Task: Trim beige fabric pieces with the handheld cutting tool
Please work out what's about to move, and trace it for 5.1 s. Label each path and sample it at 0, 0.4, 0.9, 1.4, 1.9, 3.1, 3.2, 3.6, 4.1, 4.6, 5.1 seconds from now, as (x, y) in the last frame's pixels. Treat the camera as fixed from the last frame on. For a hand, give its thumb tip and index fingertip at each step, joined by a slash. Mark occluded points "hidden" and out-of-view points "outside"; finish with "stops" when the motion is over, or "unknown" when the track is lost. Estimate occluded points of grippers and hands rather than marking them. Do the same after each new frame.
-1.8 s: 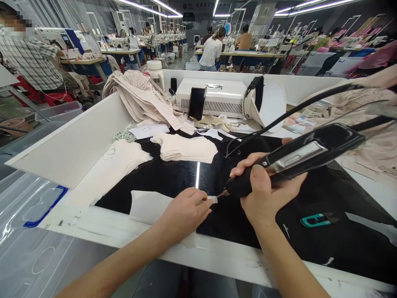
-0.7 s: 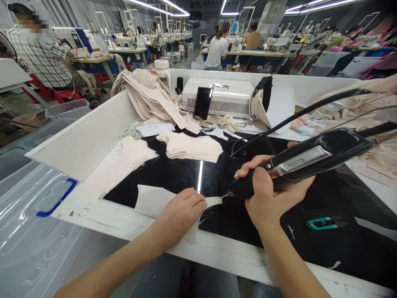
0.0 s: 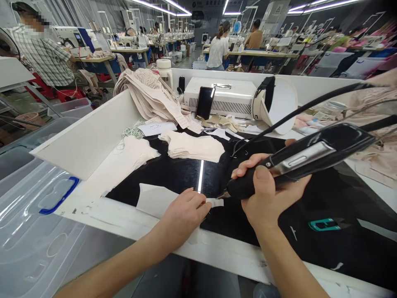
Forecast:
black handheld electric cutting tool: (300, 161) (281, 162) (294, 160) (291, 168) (302, 168) (311, 198) (310, 198) (310, 203) (285, 171) (267, 162) (273, 176)
beige fabric piece: (167, 204) (167, 204) (168, 204) (167, 203) (168, 203) (175, 193) (175, 193) (177, 196) stops
left hand: (196, 204)/(209, 209) (198, 205)/(209, 210) (196, 205)/(209, 209) (197, 205)/(209, 208) (197, 204)/(210, 209) (182, 202)/(196, 203) (184, 203)/(197, 203) (211, 247)/(210, 209) (212, 249)/(211, 210) (212, 251)/(211, 210) (204, 241)/(202, 213)
right hand: (250, 162)/(282, 152) (240, 162)/(267, 155) (249, 161)/(279, 151) (242, 172)/(272, 155) (251, 170)/(288, 154) (244, 192)/(304, 173) (243, 191)/(304, 173) (245, 193)/(302, 175) (234, 172)/(277, 152) (223, 165)/(252, 153) (219, 176)/(264, 157)

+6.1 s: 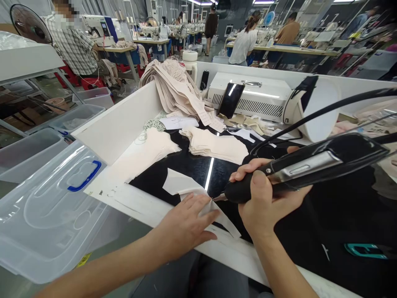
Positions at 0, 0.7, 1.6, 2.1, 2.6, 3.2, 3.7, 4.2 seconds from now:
black handheld electric cutting tool: (304, 168) (364, 202) (350, 201) (346, 200) (330, 185) (316, 171) (324, 186) (325, 187)
beige fabric piece: (194, 192) (195, 191) (192, 192) (193, 191) (196, 193) (196, 192) (203, 199) (207, 206)
left hand: (217, 235)/(218, 212) (201, 208)/(200, 202) (211, 215)/(218, 217) (203, 211)/(214, 213) (206, 211)/(216, 213) (206, 213)/(216, 214) (214, 220)/(215, 217) (210, 218)/(212, 210)
right hand: (247, 167)/(283, 157) (288, 192)/(336, 169) (271, 192)/(326, 171) (274, 192)/(326, 172) (265, 180)/(316, 161) (257, 170)/(292, 161) (260, 182)/(307, 164) (260, 181)/(310, 161)

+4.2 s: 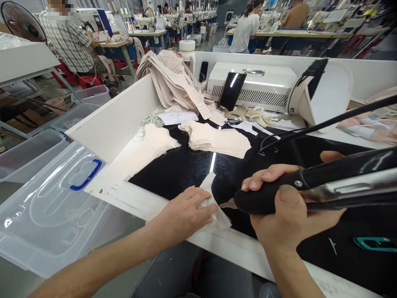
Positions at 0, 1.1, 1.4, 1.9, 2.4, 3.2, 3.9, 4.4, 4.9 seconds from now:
black handheld electric cutting tool: (344, 184) (341, 182) (340, 183) (340, 181) (325, 171) (309, 152) (393, 152) outside outside
beige fabric piece: (210, 203) (209, 224) (208, 221) (209, 225) (210, 225) (210, 225) (210, 228) (224, 207) (211, 215)
left hand: (213, 215)/(215, 207) (209, 199)/(216, 199) (203, 195)/(211, 195) (205, 218)/(213, 205) (205, 219)/(213, 205) (206, 219)/(215, 204) (222, 208)/(221, 203) (213, 202)/(213, 203) (217, 213)/(207, 212)
right hand: (267, 178)/(325, 154) (263, 175)/(317, 154) (261, 177)/(320, 157) (261, 177)/(322, 156) (255, 168)/(310, 149) (251, 150)/(287, 143) (289, 177)/(298, 169) unknown

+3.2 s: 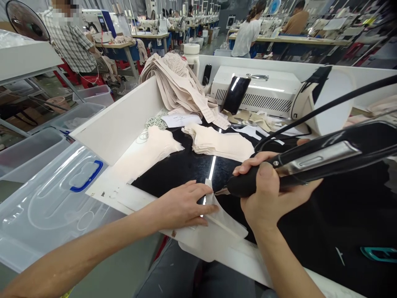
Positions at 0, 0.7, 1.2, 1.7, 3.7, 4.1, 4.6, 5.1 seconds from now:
black handheld electric cutting tool: (316, 160) outside outside stops
beige fabric piece: (212, 229) (212, 232) (225, 211) (213, 219) (209, 249) (206, 251) stops
teal thread snips: (381, 255) (381, 255) (381, 255) (381, 255) hidden (249, 269) (245, 270) (239, 263)
left hand: (208, 223)/(218, 208) (225, 212)/(223, 206) (215, 205)/(214, 206) (220, 217)/(209, 216) (239, 258)/(226, 250) (230, 256)/(223, 255) (225, 256)/(220, 257) (220, 251)/(214, 255)
right hand: (257, 155)/(293, 149) (293, 183)/(302, 175) unknown

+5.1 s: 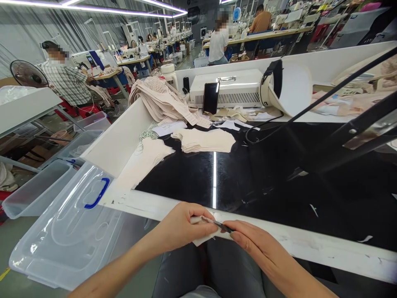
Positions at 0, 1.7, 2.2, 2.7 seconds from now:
beige fabric piece: (205, 231) hidden (210, 210) (197, 136)
teal thread snips: (225, 228) hidden (328, 185) hidden

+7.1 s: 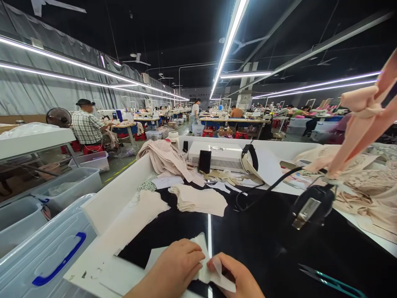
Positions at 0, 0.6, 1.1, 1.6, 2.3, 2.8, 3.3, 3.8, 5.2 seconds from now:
black handheld electric cutting tool: (310, 213) (310, 213) (286, 205) (264, 203) (252, 201) (252, 203) (251, 206) stops
beige fabric piece: (200, 261) (194, 262) (198, 276) (199, 277) (197, 277) (195, 279) (193, 279) stops
left hand: (198, 263)/(203, 263) (206, 277)/(208, 270) (215, 292)/(220, 285) (220, 281)/(223, 284) (218, 278)/(225, 285) (219, 278)/(227, 283) (217, 278)/(227, 284) (220, 277)/(227, 272) (222, 280)/(226, 272)

